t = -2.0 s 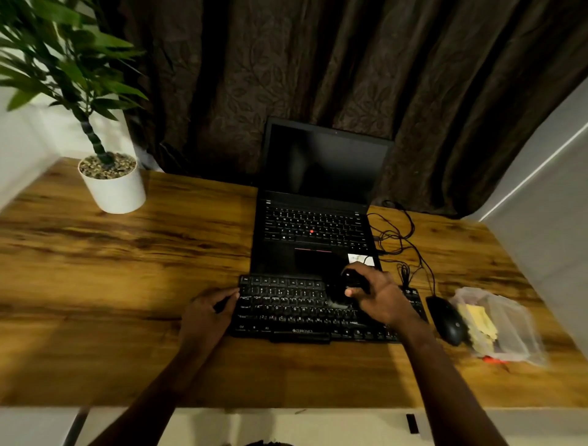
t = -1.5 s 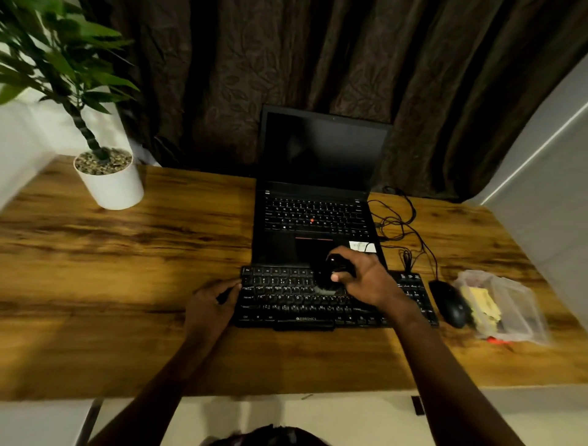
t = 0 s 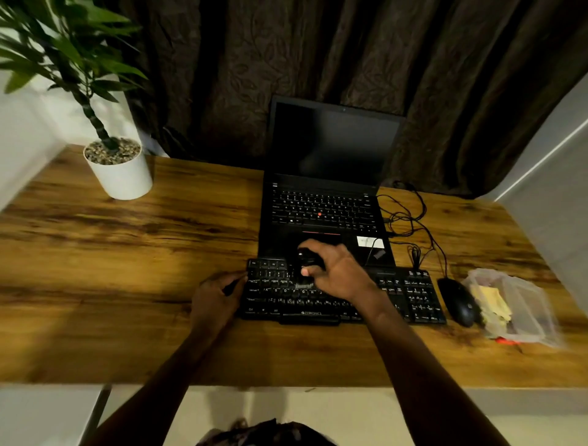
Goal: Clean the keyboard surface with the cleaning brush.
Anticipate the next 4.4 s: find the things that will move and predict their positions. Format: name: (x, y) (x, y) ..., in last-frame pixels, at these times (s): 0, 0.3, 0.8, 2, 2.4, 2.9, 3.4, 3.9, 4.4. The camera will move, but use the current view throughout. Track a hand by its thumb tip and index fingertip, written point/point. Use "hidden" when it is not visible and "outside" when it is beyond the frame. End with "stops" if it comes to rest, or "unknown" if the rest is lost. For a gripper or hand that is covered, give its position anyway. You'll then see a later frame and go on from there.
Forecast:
black handheld cleaning brush: (304, 263) (321, 264) (316, 262) (294, 261) (304, 261) (290, 260) (281, 260) (270, 262) (267, 260)
right hand: (305, 272)/(296, 249) (317, 273)/(311, 248) (313, 271)/(308, 245) (290, 269)/(284, 243) (305, 269)/(297, 244) (288, 268)/(282, 243) (280, 267)/(274, 244) (267, 269)/(263, 248) (264, 267)/(259, 246)

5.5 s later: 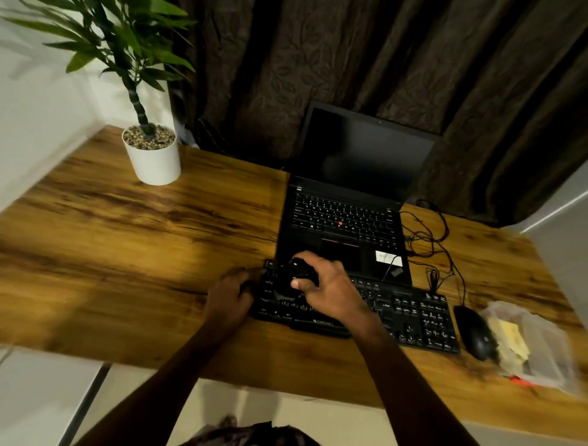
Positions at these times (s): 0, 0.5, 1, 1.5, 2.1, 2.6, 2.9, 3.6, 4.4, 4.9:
black handheld cleaning brush: (294, 276) (292, 275) (296, 274) (307, 278) (328, 282) (340, 283) (342, 288) (341, 289) (379, 294) (385, 297)
left hand: (247, 290)/(256, 272) (251, 286)/(262, 269) (260, 281)/(264, 269) stops
right hand: (291, 282)/(288, 261) (287, 282)/(284, 260) (292, 280)/(288, 259) (305, 283)/(302, 260) (330, 288)/(325, 267) (337, 290)/(335, 267) (338, 293)/(336, 271) (340, 293)/(336, 274) (380, 301)/(377, 279) (383, 305)/(381, 281)

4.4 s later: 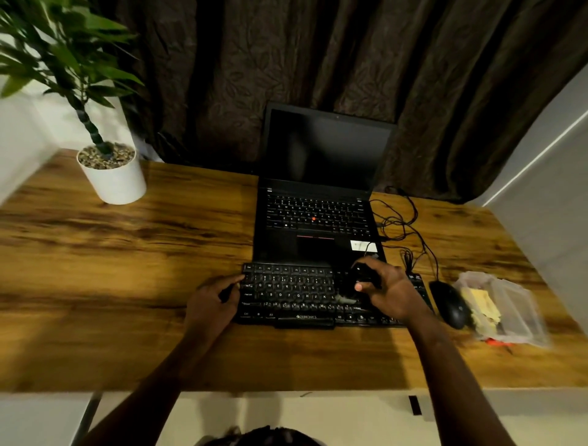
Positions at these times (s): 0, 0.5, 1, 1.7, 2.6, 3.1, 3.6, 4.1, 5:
black handheld cleaning brush: (356, 280) (361, 283) (363, 285) (368, 290) (370, 291) (351, 291) (328, 288) (311, 285) (302, 285)
right hand: (357, 288)/(352, 267) (360, 290)/(356, 268) (362, 292)/(359, 269) (368, 298)/(364, 276) (367, 298)/(363, 271) (348, 298)/(344, 274) (328, 295)/(321, 273) (311, 293)/(304, 268) (300, 292)/(294, 267)

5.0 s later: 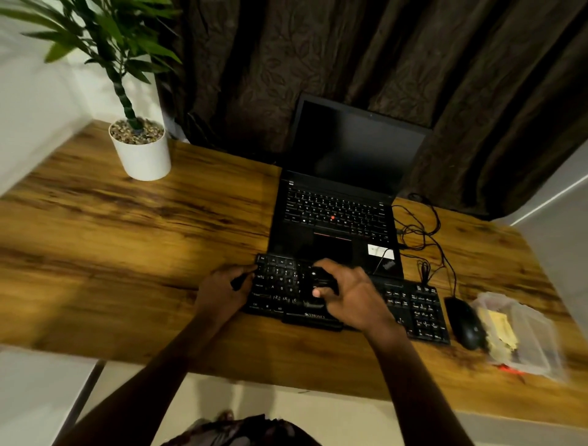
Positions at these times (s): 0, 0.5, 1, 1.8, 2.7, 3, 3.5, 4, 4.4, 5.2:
black handheld cleaning brush: (316, 284) (311, 284) (305, 284) (261, 282) (287, 291) (278, 294) (275, 294) (295, 294) (304, 295) (356, 301)
left hand: (251, 277)/(255, 264) (252, 277)/(254, 265) (252, 277)/(254, 264) (250, 282)/(251, 273) (253, 277)/(255, 268) (253, 277)/(255, 268) (254, 277)/(255, 269) (252, 278)/(255, 268) (256, 278)/(255, 267) (267, 300)/(253, 275)
right hand: (313, 291)/(309, 264) (305, 289)/(303, 264) (301, 291)/(298, 265) (258, 288)/(254, 265) (283, 298)/(278, 272) (275, 300)/(269, 277) (273, 299)/(268, 276) (290, 299)/(290, 275) (301, 301)/(299, 275) (354, 309)/(350, 284)

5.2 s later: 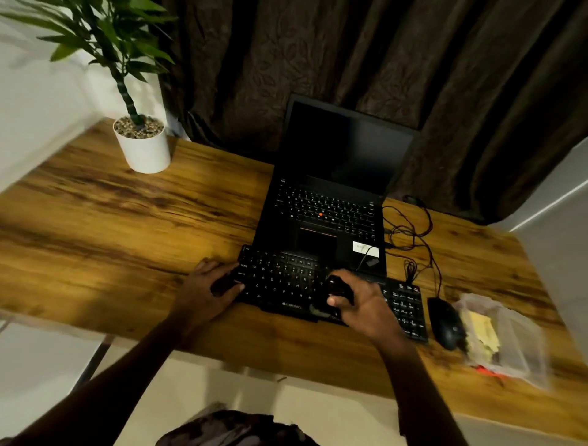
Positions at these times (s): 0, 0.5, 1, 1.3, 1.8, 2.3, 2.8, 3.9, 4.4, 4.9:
black handheld cleaning brush: (332, 292) (353, 298) (358, 300) (366, 307) (374, 312) (397, 312) (397, 308) (359, 271) (363, 264) (385, 269)
right hand: (329, 300)/(326, 275) (351, 306)/(350, 278) (355, 308)/(355, 280) (361, 314)/(361, 289) (372, 320)/(367, 296) (396, 326)/(392, 292) (393, 321)/(393, 290) (360, 278)/(358, 260) (363, 271)/(361, 251) (385, 277)/(388, 254)

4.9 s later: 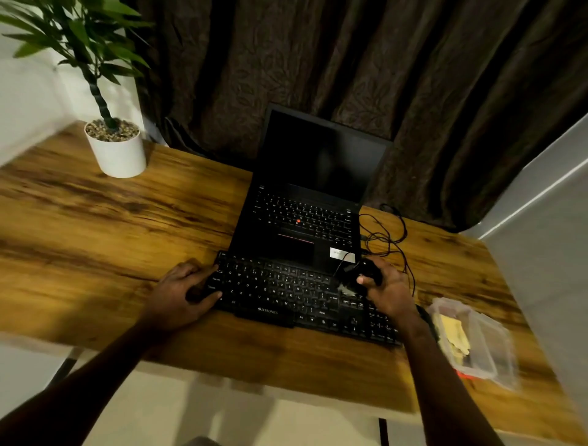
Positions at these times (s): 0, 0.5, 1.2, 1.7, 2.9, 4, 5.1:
black handheld cleaning brush: (359, 274) (378, 275) (366, 278) (366, 279) (355, 284) (383, 275) (391, 284)
right hand: (360, 281)/(362, 259) (379, 282)/(375, 264) (367, 284)/(365, 261) (365, 287)/(364, 261) (352, 291)/(351, 266) (384, 283)/(380, 264) (390, 289)/(387, 266)

